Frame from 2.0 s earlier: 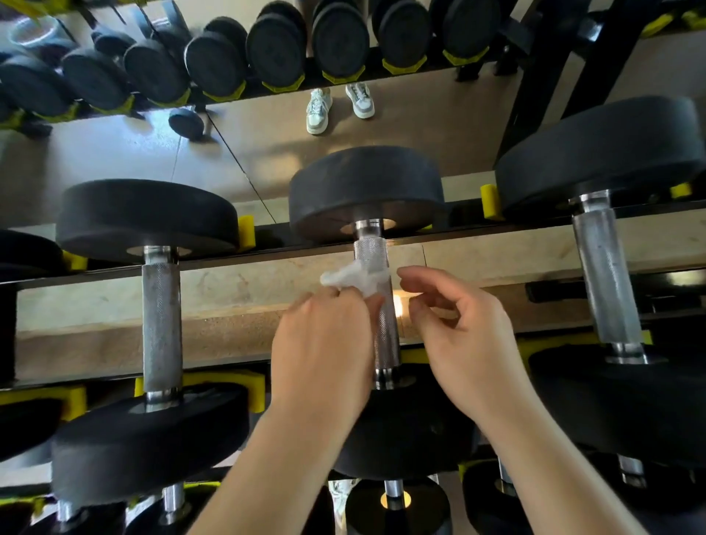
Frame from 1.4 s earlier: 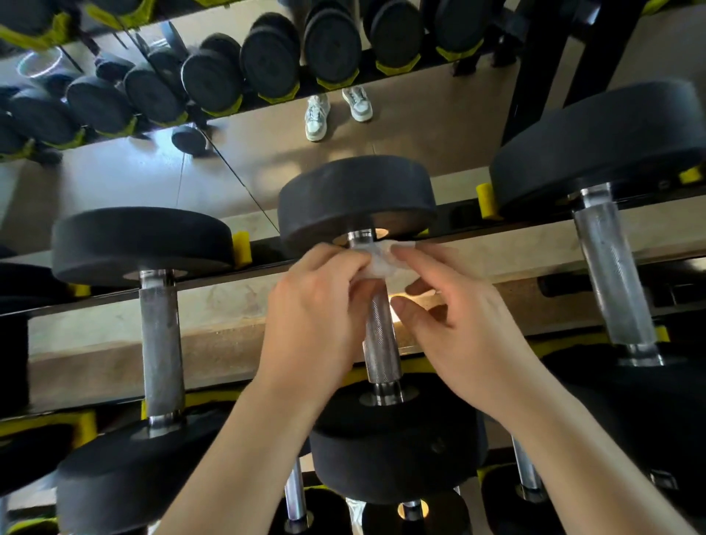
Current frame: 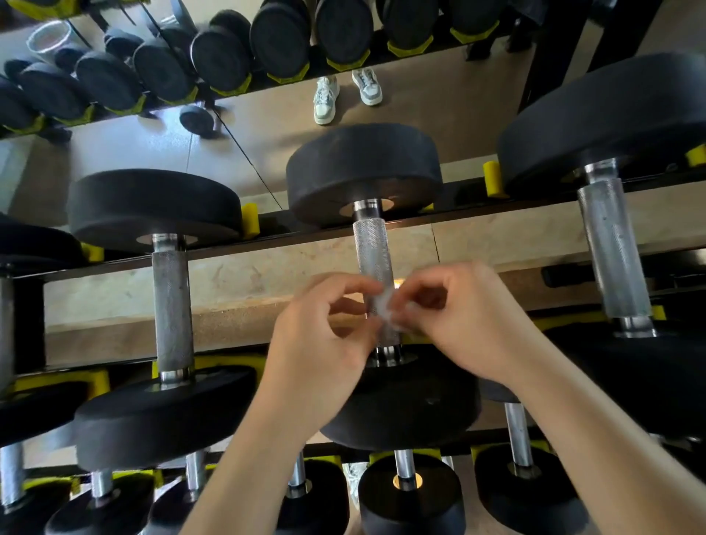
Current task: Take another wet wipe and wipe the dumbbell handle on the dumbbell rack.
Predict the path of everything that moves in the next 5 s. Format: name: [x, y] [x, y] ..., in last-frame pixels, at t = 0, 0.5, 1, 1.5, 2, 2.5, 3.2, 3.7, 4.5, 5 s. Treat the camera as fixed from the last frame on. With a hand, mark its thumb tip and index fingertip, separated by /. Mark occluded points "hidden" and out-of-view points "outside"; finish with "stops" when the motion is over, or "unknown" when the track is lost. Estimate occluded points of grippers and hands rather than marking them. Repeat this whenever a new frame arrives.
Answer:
white wet wipe: [384, 306] [368, 266] [354, 270] [362, 343] [345, 294] [362, 279] [354, 233] [351, 231] [380, 272] [396, 315]
left hand: [382, 319]/[388, 281] [377, 320]/[360, 265] [353, 271]/[347, 250] [359, 349]/[354, 343] [352, 408]/[345, 365] [346, 393]/[339, 375] [341, 218]/[343, 206] [342, 227]/[354, 218] [383, 281]/[389, 288] [395, 352]/[411, 349]
right hand: [384, 303]/[379, 300] [361, 249]/[360, 240] [350, 257]/[346, 255] [356, 344]/[353, 349] [372, 313]/[361, 312] [364, 263]/[348, 268] [365, 227]/[362, 211] [365, 231]/[364, 210] [401, 250]/[391, 221] [392, 350]/[393, 340]

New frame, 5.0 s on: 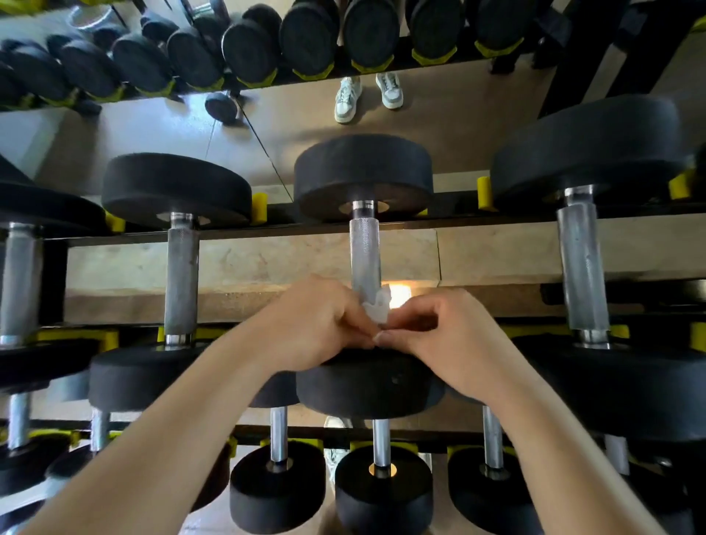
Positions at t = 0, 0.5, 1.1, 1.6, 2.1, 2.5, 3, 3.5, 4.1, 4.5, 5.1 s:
white wet wipe: [378, 306] [364, 315] [401, 301] outside outside [596, 287] [573, 210] [571, 235] [580, 269] [581, 282] [568, 223]
left hand: [374, 339]/[389, 338] [368, 326]/[354, 317] [353, 314]/[366, 400] unknown
right hand: [371, 335]/[373, 327] [357, 305]/[363, 301] [389, 326]/[399, 270] outside outside [617, 254]/[618, 241] [592, 213]/[584, 198] [579, 266]/[564, 225] [606, 281]/[567, 271] [607, 282]/[570, 286] [603, 215]/[572, 206]

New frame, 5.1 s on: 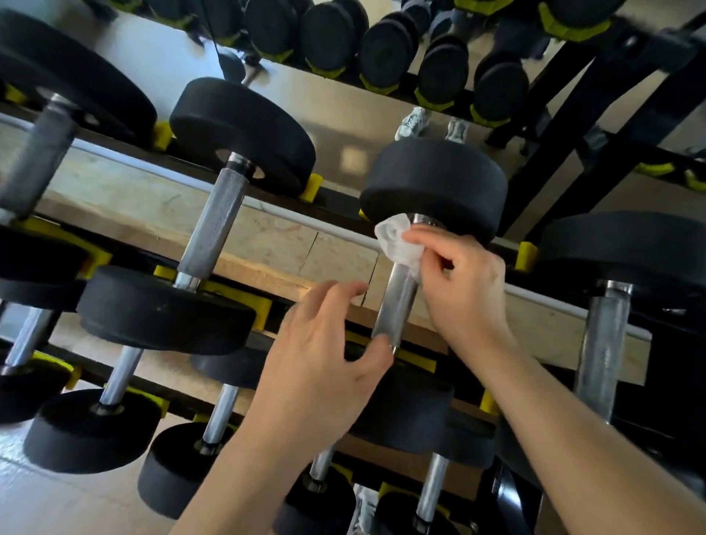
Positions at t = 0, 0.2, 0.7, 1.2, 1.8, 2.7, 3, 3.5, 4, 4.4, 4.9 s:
white wet wipe: [399, 242] [408, 238] [417, 244] [444, 242] [435, 265] [422, 300] [439, 253] [403, 253] [408, 240] [391, 298] [384, 271]
left hand: [392, 331]/[376, 268] [410, 244]/[407, 215] [410, 217]/[409, 247] [429, 263]/[430, 252] [437, 252]/[431, 245] [411, 299]/[431, 292] [424, 241]/[433, 241] [428, 346]/[406, 305] [401, 344]/[374, 307] [411, 362]/[347, 308] [407, 397]/[313, 295]
right hand: [427, 245]/[407, 228] [424, 242]/[426, 223] [427, 250]/[428, 235] [437, 254]/[443, 222] [444, 248]/[446, 236] [424, 300]/[416, 306] [440, 254]/[434, 241] [409, 259]/[407, 247] [423, 247]/[420, 228] [390, 297]/[385, 289] [392, 280]/[375, 268]

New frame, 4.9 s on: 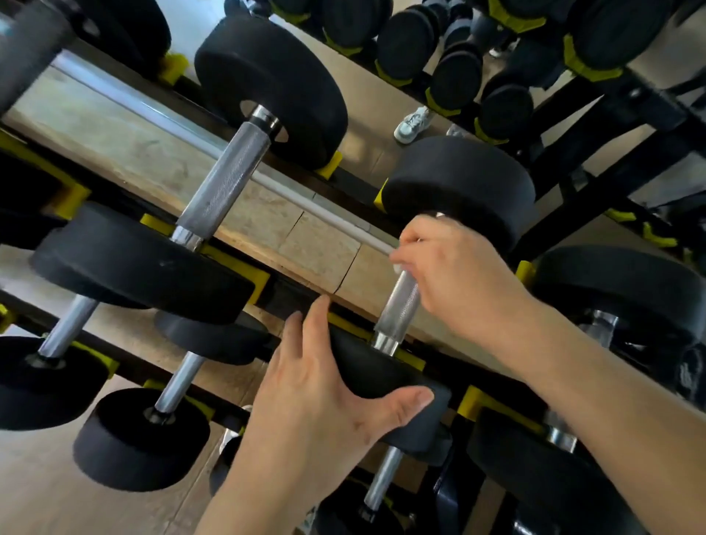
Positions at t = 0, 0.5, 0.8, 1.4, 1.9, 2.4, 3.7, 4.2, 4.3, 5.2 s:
white wet wipe: [398, 266] [398, 289] [399, 314] [395, 299] [436, 287] [439, 276] [404, 351] [446, 243] [452, 237] outside
left hand: [433, 398]/[329, 278] [456, 412]/[354, 306] [455, 398]/[346, 295] [457, 445]/[390, 327] [460, 422]/[393, 309] [466, 428]/[402, 306] [409, 332]/[429, 294] [417, 273]/[437, 259] [424, 262]/[444, 256] outside
right hand: [405, 276]/[390, 261] [409, 313]/[388, 310] [416, 300]/[397, 287] [417, 296]/[408, 277] [424, 293]/[424, 287] [442, 277]/[440, 265] [400, 348]/[401, 349] [467, 239]/[456, 245] [474, 232]/[461, 235] outside

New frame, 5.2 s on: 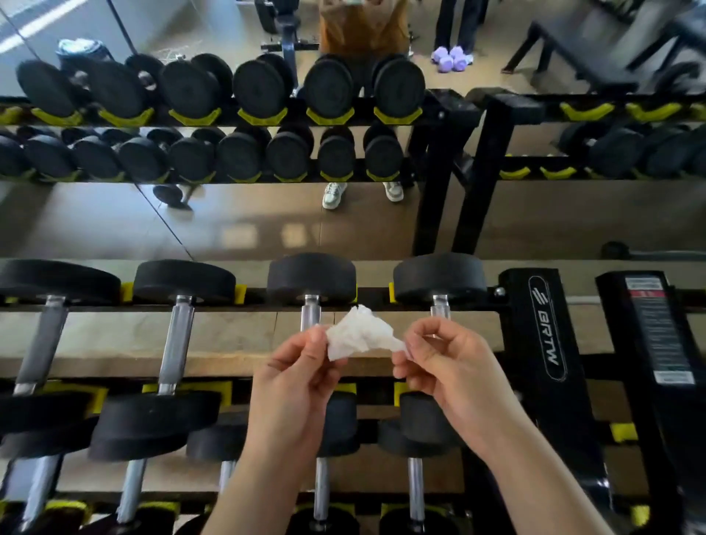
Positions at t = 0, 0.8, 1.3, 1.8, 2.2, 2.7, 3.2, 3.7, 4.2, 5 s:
white wet wipe: [362, 334] [480, 398] [497, 372] [474, 357] [460, 326] [451, 330] [451, 336] [458, 315] [459, 316] [454, 340]
left hand: [321, 334]/[337, 334] [454, 350]/[446, 361] [492, 380]/[501, 364] [486, 376]/[462, 351] [461, 340]/[454, 324] [452, 338]/[454, 332] [437, 330]/[447, 321] [442, 320]/[452, 311] [450, 316]/[451, 298] [461, 372]/[463, 378]
right hand: [406, 341]/[400, 340] [499, 401]/[484, 418] [508, 351]/[503, 341] [460, 338]/[459, 329] [453, 312]/[454, 307] [448, 316]/[445, 311] [452, 318]/[450, 317] [444, 311]/[442, 306] [451, 308]/[448, 307] [448, 333]/[446, 327]

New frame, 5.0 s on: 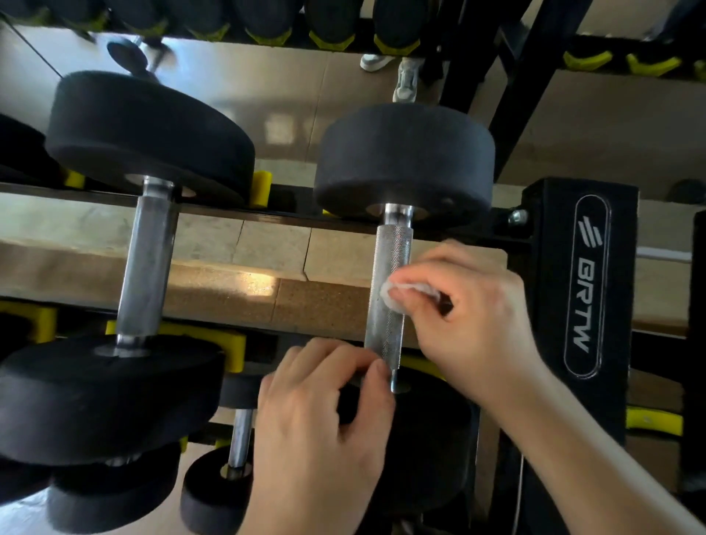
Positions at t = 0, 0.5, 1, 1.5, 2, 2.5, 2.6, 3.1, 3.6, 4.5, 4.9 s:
white wet wipe: [404, 293] [389, 318] [378, 268] [373, 264] [413, 227] [414, 219] [408, 224] [411, 225] [401, 220] [419, 279] [401, 258]
left hand: [385, 368]/[395, 373] [364, 366]/[379, 381] [363, 369]/[377, 380] [350, 344]/[360, 323] [412, 245]/[407, 205] [411, 214]/[407, 216] [391, 212]/[387, 218] [411, 226]/[412, 215] [398, 205]/[390, 222] [420, 266]/[410, 262] [399, 293]/[415, 278]
right hand: [396, 280]/[393, 268] [376, 305]/[376, 303] [374, 268]/[373, 264] [374, 258]/[372, 257] [414, 238]/[414, 233] [425, 232]/[418, 220] [412, 239]/[408, 230] [423, 246]/[418, 224] [436, 249]/[422, 223] [415, 295]/[426, 255] [404, 260]/[412, 256]

